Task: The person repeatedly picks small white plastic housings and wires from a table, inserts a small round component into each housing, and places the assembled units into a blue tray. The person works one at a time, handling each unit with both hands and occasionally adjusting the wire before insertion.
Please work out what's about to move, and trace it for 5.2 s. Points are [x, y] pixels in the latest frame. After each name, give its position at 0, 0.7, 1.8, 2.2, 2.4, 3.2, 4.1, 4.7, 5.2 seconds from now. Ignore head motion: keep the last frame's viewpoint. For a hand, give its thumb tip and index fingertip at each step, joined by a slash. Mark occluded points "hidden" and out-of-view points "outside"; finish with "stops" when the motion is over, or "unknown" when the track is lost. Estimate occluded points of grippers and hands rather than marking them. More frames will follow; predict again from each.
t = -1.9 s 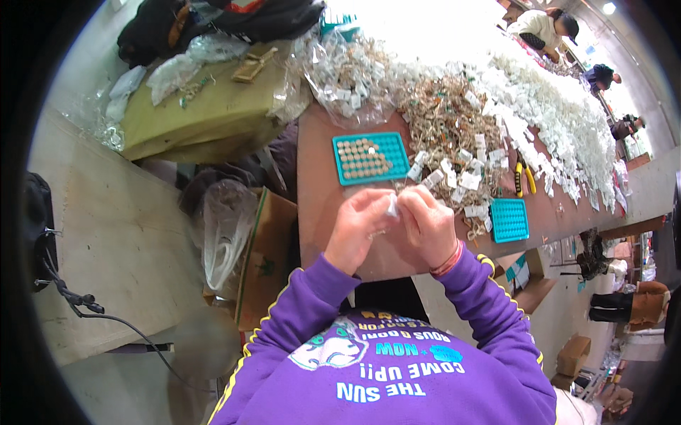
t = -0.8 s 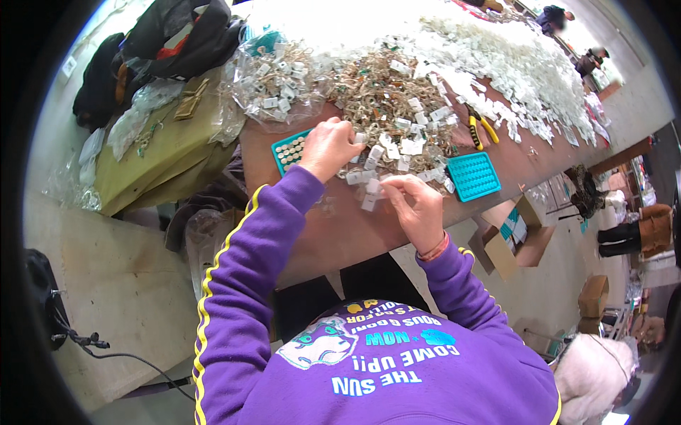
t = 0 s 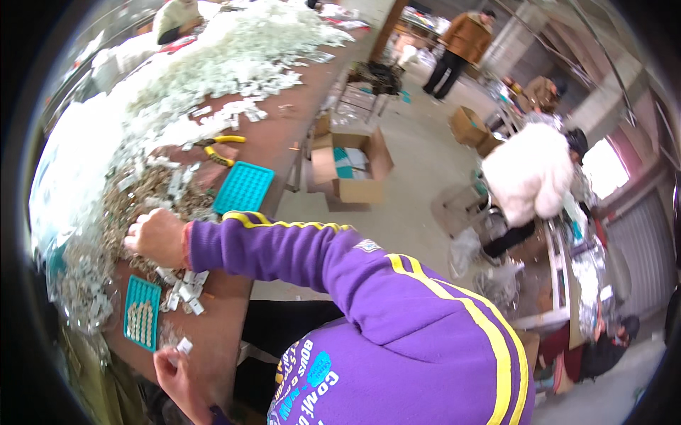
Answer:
white hinged plastic housing: [183, 345] [165, 371] [171, 378] [176, 378] [184, 372] [173, 349] [198, 353] [178, 348] [170, 353]
LED wire bundle with circuit board: hidden hidden [181, 345] [174, 351] [176, 347] [194, 335] [230, 369] [198, 352] [202, 363]
left hand: [178, 352]/[176, 352] [164, 371]/[155, 355] [166, 364]/[163, 353] [172, 358]/[170, 354] [178, 353]/[176, 350] [179, 352]/[171, 346] [209, 361]/[195, 359] [189, 354]/[182, 356] [173, 364]/[177, 358]
right hand: [146, 252]/[140, 247] [123, 282]/[123, 280] [183, 349]/[184, 343] [186, 347]/[172, 344] [187, 348]/[176, 347] [177, 327]/[176, 331] [208, 360]/[202, 351] [201, 351]/[202, 349] [194, 359]/[195, 359]

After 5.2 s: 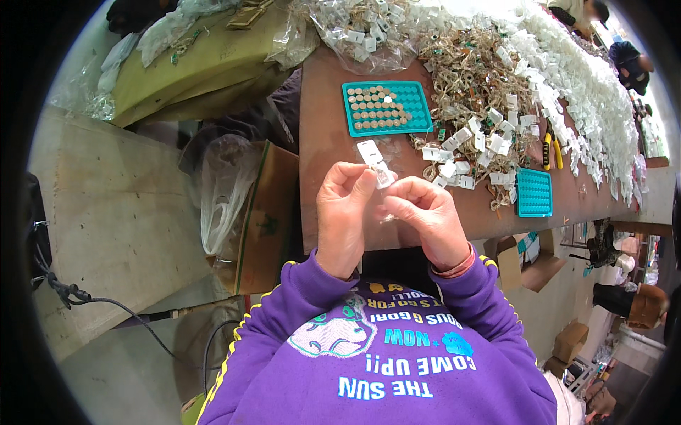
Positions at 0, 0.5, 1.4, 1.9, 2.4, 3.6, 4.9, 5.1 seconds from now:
white hinged plastic housing: [376, 164] [363, 125] [372, 127] [381, 126] [390, 135] [388, 131] [378, 145] [385, 145]
LED wire bundle with circuit board: [387, 214] [380, 169] [382, 177] [389, 176] [383, 184] [387, 180] [370, 186] [379, 181]
left hand: [365, 172]/[370, 173] [351, 134]/[360, 129] [357, 132]/[365, 127] [369, 137]/[373, 132] [373, 134]/[379, 135] [374, 136]/[380, 131] [362, 134]/[380, 130] [367, 137]/[384, 130]
right hand: [390, 203]/[386, 202] [422, 140]/[424, 129] [403, 105]/[403, 101] [391, 140]/[393, 135] [401, 146]/[396, 133] [404, 135]/[403, 125] [384, 156]/[376, 135] [387, 156]/[386, 133]

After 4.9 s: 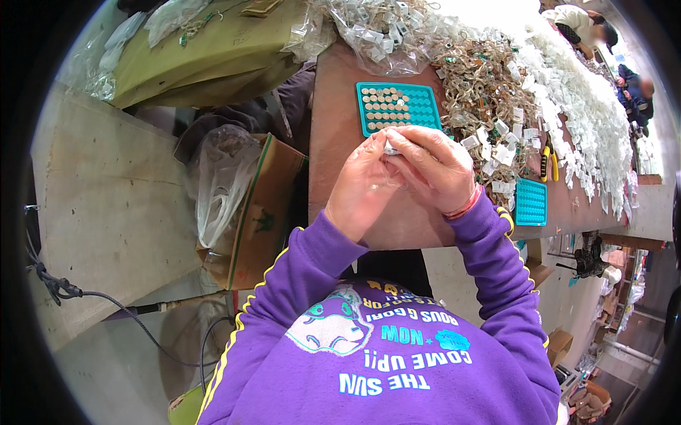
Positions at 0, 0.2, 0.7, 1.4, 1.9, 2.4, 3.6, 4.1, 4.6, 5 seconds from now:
white hinged plastic housing: [392, 147] [398, 147] [412, 155] [415, 151] [392, 138] [387, 136] [412, 156] [411, 159] stops
LED wire bundle with circuit board: [380, 186] [390, 182] [404, 186] [402, 182] [398, 174] [385, 175] [395, 186] stops
left hand: [376, 134]/[394, 132] [381, 137]/[398, 132] [404, 155]/[413, 149] [401, 148]/[409, 146] [381, 137]/[386, 125] [378, 133]/[377, 122] [400, 146]/[412, 143] [404, 148]/[412, 145] stops
right hand: [397, 158]/[393, 136] [399, 158]/[402, 136] [410, 164]/[417, 150] [415, 159]/[414, 142] [430, 175]/[429, 161] [411, 178]/[412, 174] [437, 148]/[432, 146] [423, 158]/[425, 156] stops

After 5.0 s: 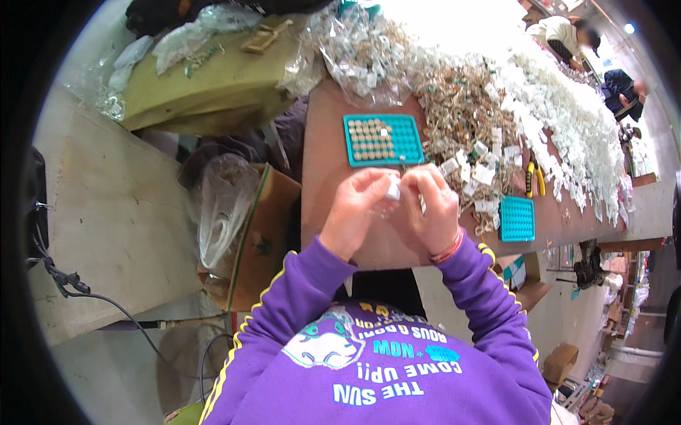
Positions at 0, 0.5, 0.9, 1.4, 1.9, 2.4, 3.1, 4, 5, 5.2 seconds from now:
white hinged plastic housing: hidden hidden hidden hidden [381, 203] [376, 171] [353, 186] [387, 190] [408, 212] [397, 204]
LED wire bundle with circuit board: hidden hidden hidden hidden hidden [461, 166] [418, 199] [421, 220] [424, 259] [423, 236]
left hand: [384, 177]/[395, 176] [423, 103]/[438, 77] [430, 117]/[428, 113] [450, 173]/[445, 158] [379, 198]/[389, 191] [386, 183]/[395, 158] [389, 190]/[388, 180] [392, 203]/[395, 184] [404, 237]/[398, 224] [397, 218]/[390, 211]
right hand: [407, 185]/[407, 183] [448, 195]/[449, 185] [467, 209]/[463, 203] [462, 205]/[462, 197] [428, 175]/[424, 170] [457, 168]/[458, 163] [437, 208]/[431, 189] [418, 204]/[407, 201] [408, 224]/[394, 223] [423, 204]/[406, 223]

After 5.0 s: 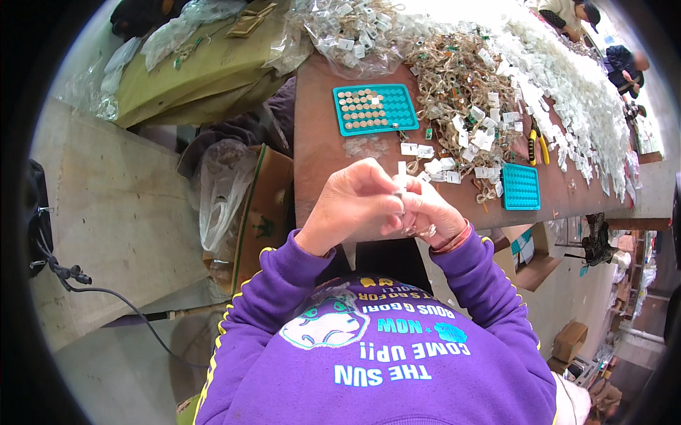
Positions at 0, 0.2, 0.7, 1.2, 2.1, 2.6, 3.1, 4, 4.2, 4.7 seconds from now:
white hinged plastic housing: [401, 178] [390, 172] [384, 174] [381, 161] [381, 159] [356, 125] [359, 126] [362, 124] [367, 125] [373, 129]
LED wire bundle with circuit board: [421, 227] [419, 203] [405, 197] [414, 203] [406, 195] [380, 162] [370, 166] [371, 168] [377, 169] [379, 173]
silver button battery: [395, 125] [395, 125] [395, 125] [395, 125] [395, 125] [395, 125] [390, 115] [382, 98] [369, 130] hidden
left hand: [398, 204]/[391, 191] [391, 186]/[383, 179] [388, 179]/[376, 178] [380, 164]/[375, 167] [381, 168]/[373, 164] [348, 128]/[352, 129] [349, 130]/[354, 128] [351, 131]/[355, 124] [357, 132]/[360, 129] [363, 133]/[365, 131]
right hand: [402, 191]/[388, 192] [417, 169]/[401, 191] [409, 189]/[405, 198] [389, 201]/[390, 198] [393, 188]/[399, 186] [408, 127]/[410, 120] [398, 125]/[402, 124] [387, 102]/[386, 96] [380, 133]/[380, 126] [382, 135]/[378, 125]

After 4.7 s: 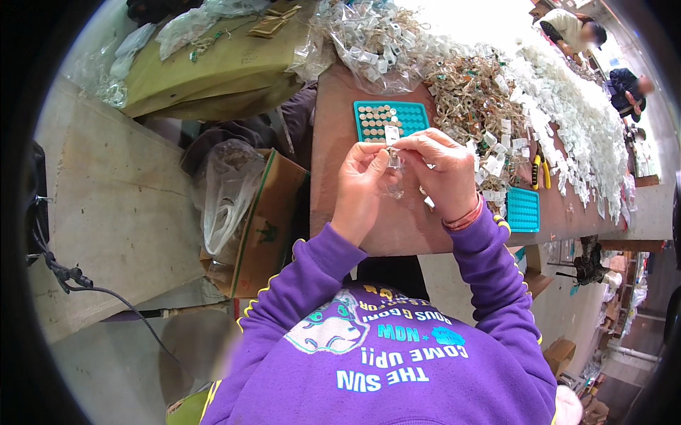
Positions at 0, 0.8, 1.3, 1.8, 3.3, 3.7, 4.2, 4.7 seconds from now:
white hinged plastic housing: [393, 147] [382, 143] [391, 146] [389, 148] [406, 165] [395, 155] stops
LED wire bundle with circuit board: [395, 190] [388, 187] [393, 193] [391, 197] [420, 193] [406, 185] [412, 185] [396, 195]
left hand: [383, 151]/[384, 149] [368, 146]/[374, 142] [380, 150]/[382, 148] [375, 152]/[380, 150] [391, 158]/[401, 152] [382, 153]/[386, 143] stops
right hand: [402, 154]/[400, 145] [396, 119]/[399, 117] [400, 151]/[402, 145] [395, 166]/[393, 156] [408, 170]/[406, 154] [421, 208]/[420, 194] [421, 227]/[422, 213] [435, 203]/[431, 196]

